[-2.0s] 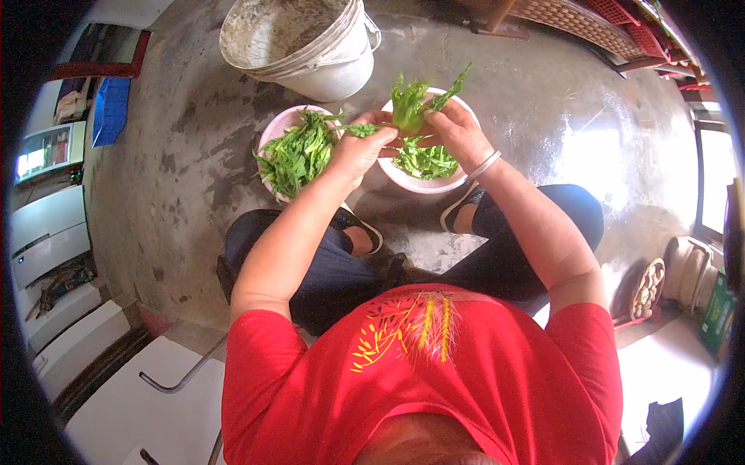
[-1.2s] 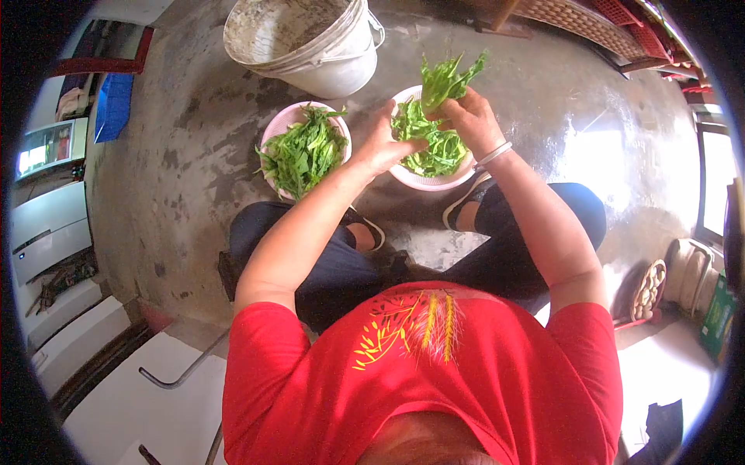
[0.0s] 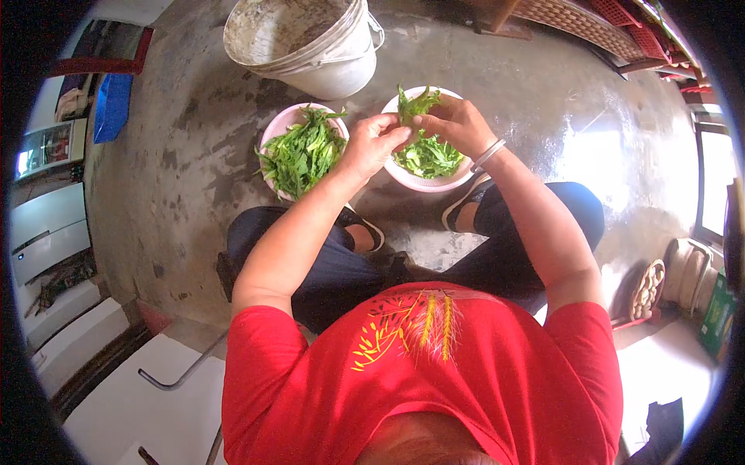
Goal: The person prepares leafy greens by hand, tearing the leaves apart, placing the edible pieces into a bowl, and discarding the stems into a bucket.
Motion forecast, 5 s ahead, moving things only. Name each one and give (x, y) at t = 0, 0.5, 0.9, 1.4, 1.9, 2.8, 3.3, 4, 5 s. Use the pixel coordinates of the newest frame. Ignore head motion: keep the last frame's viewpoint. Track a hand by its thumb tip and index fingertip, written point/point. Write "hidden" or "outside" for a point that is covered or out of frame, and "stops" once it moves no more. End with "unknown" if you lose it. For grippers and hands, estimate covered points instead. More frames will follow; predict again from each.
leafy green stalk: (413, 108) (409, 109) (408, 109) (404, 106) (376, 97) (413, 111) (410, 106) (406, 128) (272, 21)
left hand: (408, 130)/(412, 126) (402, 121)/(409, 120) (403, 127)/(409, 124) (399, 119)/(403, 114) (386, 107)/(391, 105) (414, 127)/(421, 133) (408, 120)/(420, 127) (408, 138)/(417, 146) (251, 21)/(255, 22)
right hand: (420, 118)/(422, 116) (429, 114)/(422, 112) (422, 123)/(417, 119) (424, 118)/(418, 114) (453, 96)/(446, 91) (429, 114)/(424, 111) (441, 103)/(434, 102) (417, 130)/(419, 123) (410, 114)/(411, 96)

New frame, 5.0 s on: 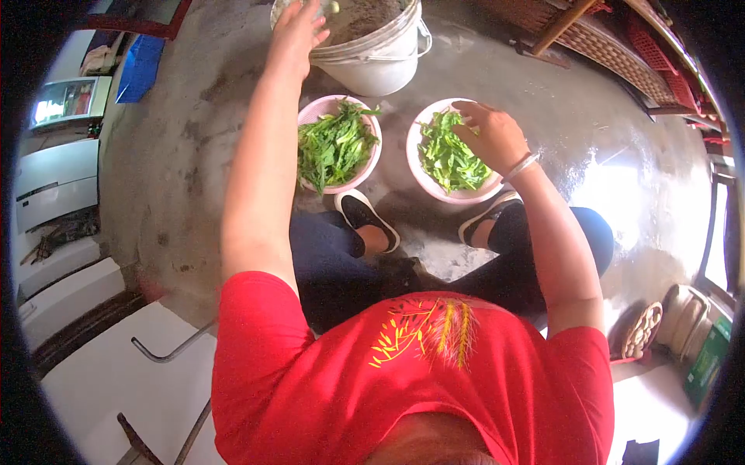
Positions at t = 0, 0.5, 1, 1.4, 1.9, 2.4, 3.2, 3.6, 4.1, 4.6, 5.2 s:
leafy green stalk: hidden hidden (348, 113) (308, 106) (449, 119) (525, 111) (491, 113) (474, 111) (462, 118) (454, 104) (485, 126)
left hand: (311, 3)/(312, 5) (338, 132)/(335, 128) (348, 116)/(342, 111) (304, 104)/(310, 104) (420, 111)/(434, 113) (443, 108)/(453, 113) (481, 142)/(480, 134) (463, 133)/(468, 134) (451, 125)/(459, 118) stops
right hand: (457, 127)/(459, 109) (438, 138)/(435, 121) (442, 141)/(439, 124) (441, 154)/(435, 134) (471, 149)/(464, 134) (523, 130)/(516, 123) (482, 151)/(483, 133) (480, 144)/(478, 141) (502, 127)/(493, 128) (484, 148)/(488, 142) (510, 122)/(498, 122)

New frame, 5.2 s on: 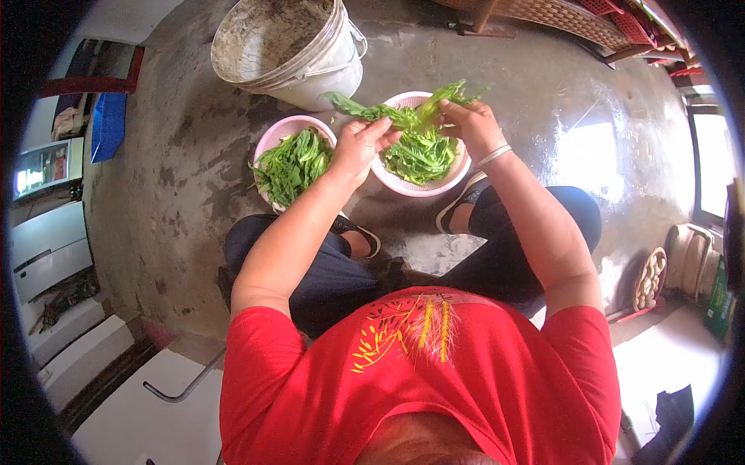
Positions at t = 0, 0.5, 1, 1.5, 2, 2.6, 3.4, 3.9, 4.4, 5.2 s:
leafy green stalk: (421, 112) (451, 96) (417, 106) (413, 111) (398, 105) (415, 124) (268, 47) hidden hidden hidden
leafy green stalk: hidden hidden hidden hidden hidden hidden hidden hidden (268, 169) (368, 128)
left hand: (388, 119)/(394, 116) (402, 139)/(401, 125) (406, 135)/(399, 134) (405, 138)/(395, 140) (398, 125)/(409, 133) (402, 145)/(404, 156) (261, 42)/(256, 42) (262, 156)/(261, 158) (273, 167)/(271, 166) (357, 129)/(354, 113)
right hand: (445, 101)/(435, 105) (460, 93)/(450, 96) (420, 111)/(414, 117) (416, 120)/(416, 128) (430, 106)/(417, 106) (414, 124)/(410, 129) (421, 139)/(429, 125) (395, 153)/(395, 137) (390, 152)/(388, 139) (393, 143)/(396, 132)

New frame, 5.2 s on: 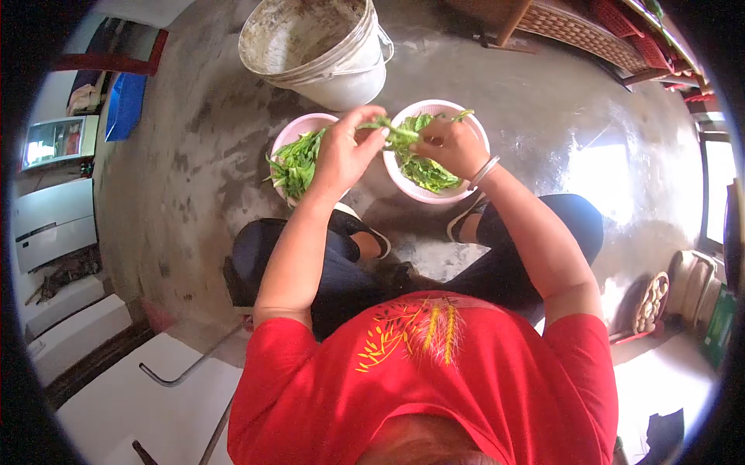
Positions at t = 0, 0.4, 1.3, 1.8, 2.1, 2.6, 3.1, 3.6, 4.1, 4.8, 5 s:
leafy green stalk: (393, 131) (413, 118) (421, 120) (460, 94) (435, 109) (436, 121) (442, 119) (446, 119) (473, 132) hidden hidden
left hand: (383, 132)/(381, 116) (413, 129)/(415, 132) (407, 134)/(412, 128) (409, 130)/(412, 121) (432, 143)/(422, 127) (417, 151)/(415, 152) (417, 146)/(421, 150) (417, 141)/(431, 148) (337, 69)/(340, 55) (304, 110)/(312, 101) (299, 122)/(304, 114)
right hand: (416, 148)/(419, 138) (425, 141)/(430, 136) (424, 140)/(419, 139) (451, 110)/(445, 112) (437, 125)/(435, 131) (429, 135)/(430, 142) (432, 127)/(428, 134) (435, 127)/(431, 133) (460, 146)/(459, 149) (456, 177)/(461, 160) (465, 151)/(466, 140)

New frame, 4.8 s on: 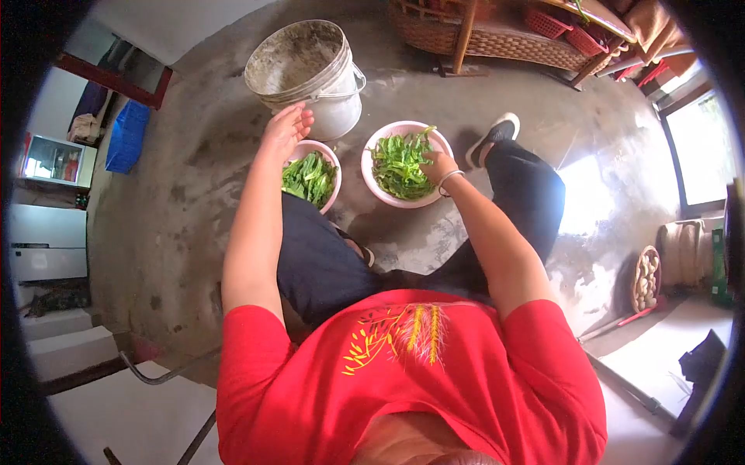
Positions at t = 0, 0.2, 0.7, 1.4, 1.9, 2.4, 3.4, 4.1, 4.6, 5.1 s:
pink plastic colander: (309, 178) (309, 178) (309, 178) (309, 178) (302, 181) (309, 179) (321, 166) stops
leafy green stalk: hidden hidden hidden hidden hidden hidden (327, 147) (369, 87) (361, 99) (329, 94)
left hand: (298, 109)/(304, 105) (294, 121)/(297, 118) (296, 140)/(295, 131) (276, 160)/(273, 157) (336, 205)/(326, 204) (344, 198)/(339, 198) (324, 158)/(325, 159) (352, 105)/(363, 107) (349, 114)/(358, 123) (332, 104)/(349, 109)
right hand: (422, 168)/(425, 155) (427, 146)/(427, 140) (425, 139)/(422, 133) (407, 132)/(401, 123) (404, 138)/(398, 126) (383, 129)/(375, 121) (383, 138)/(378, 129) (369, 98)/(366, 107) (360, 110)/(363, 116) (373, 99)/(368, 103)

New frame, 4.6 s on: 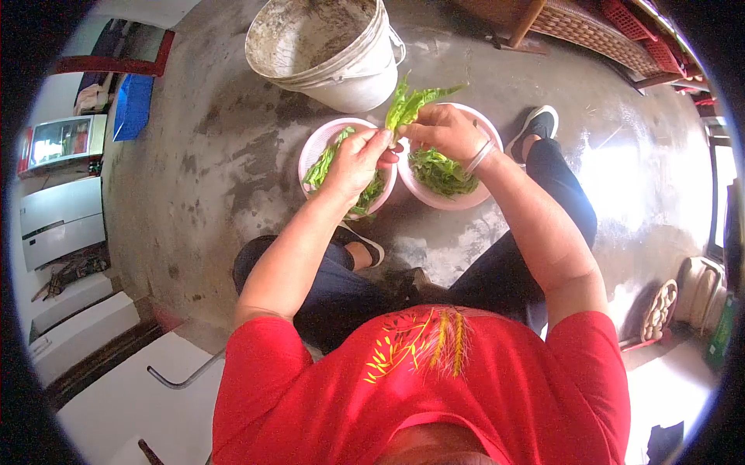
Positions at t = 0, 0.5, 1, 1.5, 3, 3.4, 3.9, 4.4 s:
leafy green stalk: (404, 108) (357, 99) (403, 126) (401, 126) hidden hidden hidden hidden
leafy green stalk: hidden hidden hidden hidden (333, 172) (344, 188) (391, 106) (396, 106)
left hand: (387, 131)/(398, 140) (362, 117)/(386, 121) (395, 149)/(405, 148) (393, 154)/(402, 166) (335, 182)/(335, 179) (325, 177)/(322, 172) (373, 144)/(379, 138) (397, 146)/(394, 143)
right hand: (403, 131)/(405, 135) (421, 109)/(413, 111) (416, 143)/(409, 128) (398, 148)/(396, 144) (435, 138)/(433, 118) (429, 144)/(426, 122) (401, 152)/(397, 145) (402, 135)/(404, 138)

